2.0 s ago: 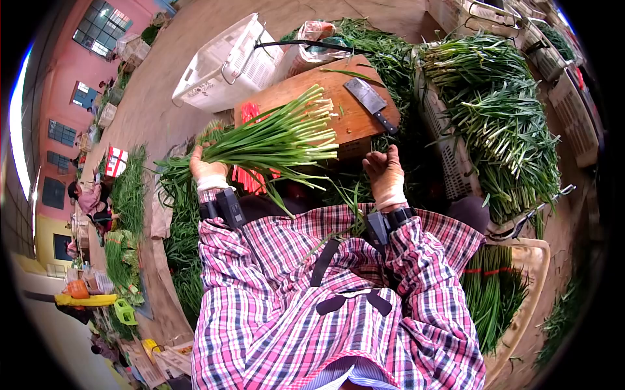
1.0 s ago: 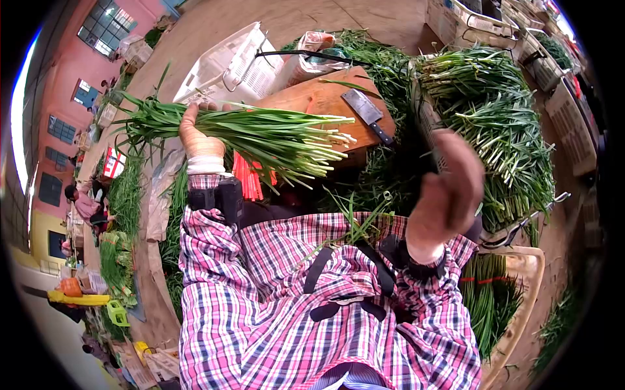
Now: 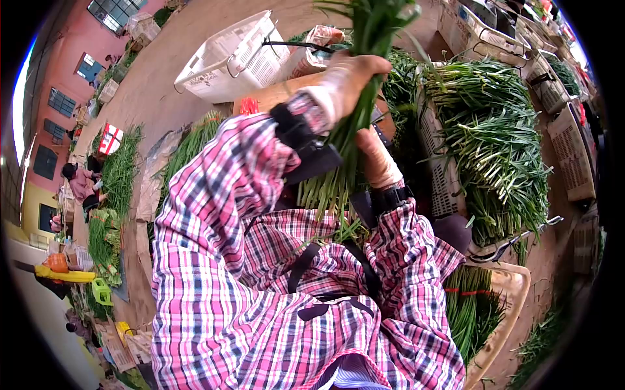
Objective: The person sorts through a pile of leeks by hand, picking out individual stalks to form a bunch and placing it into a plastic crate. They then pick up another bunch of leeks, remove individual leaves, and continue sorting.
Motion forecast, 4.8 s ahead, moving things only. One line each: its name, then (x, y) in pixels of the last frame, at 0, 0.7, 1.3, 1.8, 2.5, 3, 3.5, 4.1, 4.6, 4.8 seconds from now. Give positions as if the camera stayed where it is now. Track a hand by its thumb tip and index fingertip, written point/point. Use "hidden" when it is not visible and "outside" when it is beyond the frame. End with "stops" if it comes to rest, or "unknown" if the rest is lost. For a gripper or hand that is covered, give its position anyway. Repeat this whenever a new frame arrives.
bunch of green leeks: (353, 112) (399, 130) (395, 122) (400, 120) (392, 114) (308, 93) (299, 106) (305, 104) stops
red tie strip: (313, 104) (313, 104) (313, 104) (288, 92) (302, 102) (270, 108) (270, 122) (320, 111) (343, 119) (343, 119)
left hand: (389, 64)/(383, 66) (267, 107)/(267, 112) (333, 158)/(337, 146) (275, 135)/(275, 146) (286, 129)/(287, 132) (288, 127)/(289, 129) (287, 131)/(290, 136) (284, 130)/(285, 134) (276, 137)/(272, 137) (278, 141)/(265, 137)
right hand: (365, 132)/(344, 108) (400, 134)/(377, 112) (396, 120)/(376, 100) (400, 124)/(379, 102) (393, 112)/(368, 92) (301, 81)/(299, 86) (295, 97)/(306, 88) (332, 117)/(336, 112) (334, 156)/(336, 142) (439, 200)/(433, 178)

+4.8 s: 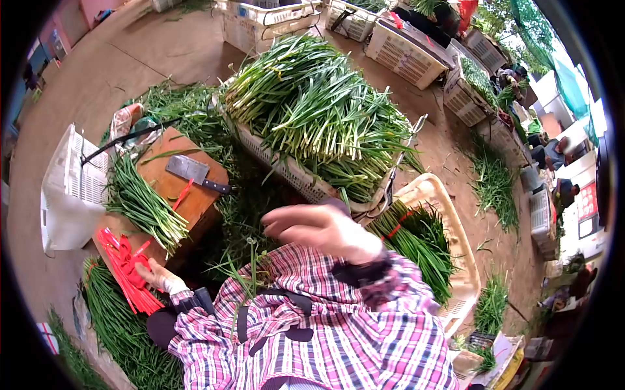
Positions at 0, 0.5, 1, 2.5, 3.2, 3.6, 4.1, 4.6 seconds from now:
bunch of green leeks: hidden hidden hidden (334, 141) (335, 146) (327, 164) (330, 171) (329, 170)
small handful of leeks: hidden hidden hidden hidden hidden (319, 125) (306, 111) (321, 107)
left hand: (147, 258)/(136, 261) (237, 150)/(241, 142) (271, 161)/(274, 154) (310, 159)/(315, 162) (302, 162)/(306, 163) (299, 170)/(298, 168) (306, 174)/(304, 175) (306, 183)/(304, 180)
right hand: (289, 233)/(272, 218) (375, 141)/(366, 110) (320, 127)/(296, 93) (333, 178)/(316, 151) (324, 183)/(306, 160) (314, 156)/(297, 132) (304, 110)/(302, 105) (308, 111)/(295, 98)

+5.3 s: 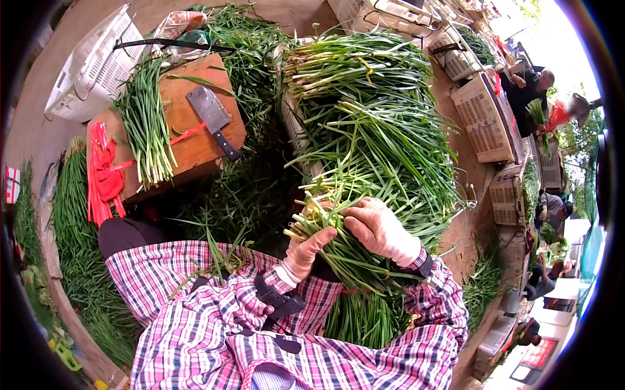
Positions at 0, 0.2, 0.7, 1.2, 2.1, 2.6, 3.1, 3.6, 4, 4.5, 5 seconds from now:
bunch of green leeks: (352, 244) (354, 242) (367, 245) (367, 264) (310, 250) (162, 156) (128, 185) (97, 231) (104, 227) (81, 192) (59, 205)
single leek stalk: hidden hidden hidden hidden hidden hidden hidden hidden (106, 273) (187, 218) outside
left hand: (333, 231)/(329, 204) (334, 226)/(330, 209) (350, 262)/(352, 231) (357, 267)/(361, 246) (193, 198)/(237, 179) (53, 156)/(56, 145) (32, 202)/(33, 184) (40, 252)/(40, 235) (47, 236)/(48, 226) (37, 239)/(33, 225) (30, 259)/(28, 244)
right hand: (349, 223)/(343, 215) (354, 209)/(350, 209) (379, 168)/(372, 155) (361, 224)/(346, 222) (378, 198)/(379, 199) (416, 212)/(404, 197) (243, 295)/(243, 266) (116, 281)/(120, 269) (114, 290)/(119, 280) (255, 253)/(253, 253) unknown

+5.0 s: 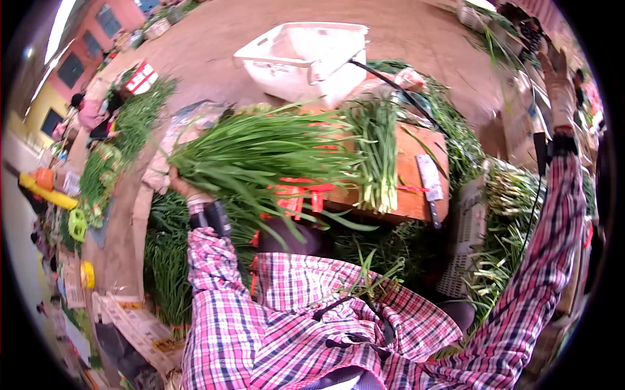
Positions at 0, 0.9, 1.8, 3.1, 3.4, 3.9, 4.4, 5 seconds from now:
bunch of green leeks: (262, 156) (378, 245) (450, 258) (467, 167) (433, 209) (323, 230) (262, 186) (288, 178)
left hand: (171, 163)/(182, 150) (314, 254)/(330, 225) (437, 256)/(451, 239) (458, 197)/(467, 172) (441, 226)/(443, 217) (313, 186)/(320, 187) (196, 146)/(210, 148) (208, 164)/(222, 158)
right hand: (539, 54)/(556, 51) (427, 246)/(386, 208) (475, 255)/(463, 235) (460, 186)/(459, 158) (416, 242)/(410, 200) (368, 274)/(368, 266) (414, 291)/(426, 262) (406, 288)/(395, 287)

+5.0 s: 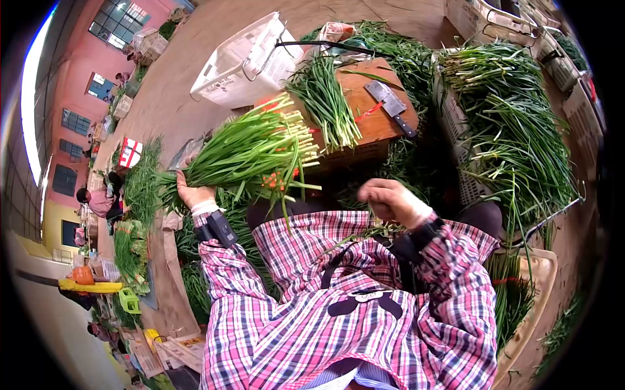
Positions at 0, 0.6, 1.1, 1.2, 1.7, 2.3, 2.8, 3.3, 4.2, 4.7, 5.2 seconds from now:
bunch of green leeks: (242, 153) (267, 145) (264, 154) (263, 152) (252, 145) (267, 141) (243, 146) (263, 146) (254, 161) (258, 181) (244, 160)
left hand: (178, 169)/(186, 160) (193, 150)/(204, 143) (195, 135)/(215, 124) (192, 137)/(210, 125) (187, 131)/(203, 120) (195, 113)/(207, 110) (173, 125)/(191, 122) (202, 113)/(220, 115) (177, 135)/(191, 138) (168, 140)/(181, 138) (176, 149)/(182, 142)
right hand: (371, 193)/(362, 197) (318, 160)/(313, 172) (388, 220)/(391, 229) (404, 222)/(408, 228) (359, 194)/(354, 172) (356, 173)/(347, 186) (382, 205)/(378, 182) (333, 167)/(332, 179) (359, 140)/(353, 123) (339, 182)/(337, 193) (400, 220)/(406, 217)

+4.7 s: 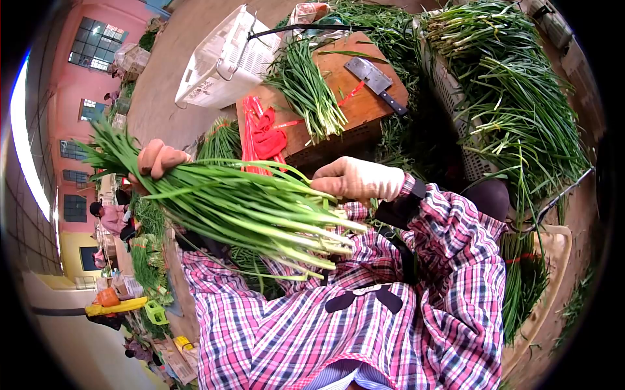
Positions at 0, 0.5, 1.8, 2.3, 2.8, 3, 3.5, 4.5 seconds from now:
bunch of green leeks: (225, 200) (224, 169) (231, 156) (244, 160) (262, 161) (261, 162) (265, 163) (252, 167)
left hand: (129, 181)/(142, 175) (157, 171)/(160, 165) (163, 148)/(177, 142) (170, 152)/(184, 143) (186, 156)/(201, 149) (187, 157)/(201, 150) (191, 156)/(207, 148) (180, 163)/(196, 157)
right hand: (310, 188)/(314, 196) (396, 210)/(403, 205) (386, 202)/(383, 194) (348, 167)/(351, 149) (344, 162)/(348, 148) (344, 162)/(347, 141) (349, 157)/(351, 139) (358, 179)/(358, 147)

